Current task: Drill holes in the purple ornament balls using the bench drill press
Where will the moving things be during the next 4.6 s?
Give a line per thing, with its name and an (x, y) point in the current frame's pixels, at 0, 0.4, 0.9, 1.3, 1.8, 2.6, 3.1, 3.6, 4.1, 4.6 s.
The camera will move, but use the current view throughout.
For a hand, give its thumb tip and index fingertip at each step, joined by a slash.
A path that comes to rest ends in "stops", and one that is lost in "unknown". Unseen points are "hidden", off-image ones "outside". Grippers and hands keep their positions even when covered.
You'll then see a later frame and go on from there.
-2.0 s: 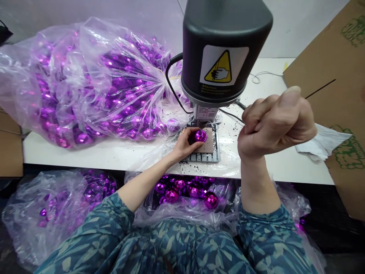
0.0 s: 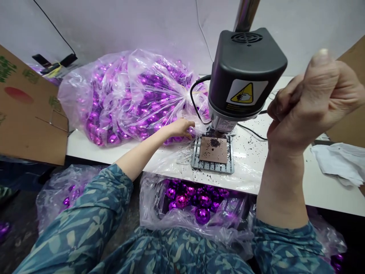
shiny purple ornament ball: hidden (191, 128) (191, 116) (198, 136) (211, 144) (214, 147) (215, 147) (215, 147) (213, 148) hidden
metal drill press feed lever: (263, 112) (263, 113) (264, 114) (264, 115) (265, 117) (262, 121) (258, 124) (257, 125) (262, 119) (262, 116)
left hand: (192, 140)/(195, 131) (190, 135)/(194, 127) (195, 118)/(196, 112) (198, 133)/(199, 132) (213, 149)/(211, 137) (216, 155)/(212, 141) (216, 155)/(212, 141) (217, 155)/(212, 141) (216, 157)/(210, 145) (222, 235)/(230, 222)
right hand: (340, 41)/(291, 101) (349, 48)/(291, 101) (326, 57)/(292, 105) (345, 59)/(290, 105) (333, 66)/(294, 107) (319, 97)/(287, 134) (296, 125)/(283, 149) (278, 141)/(276, 155) (318, 77)/(285, 117) (323, 64)/(287, 110)

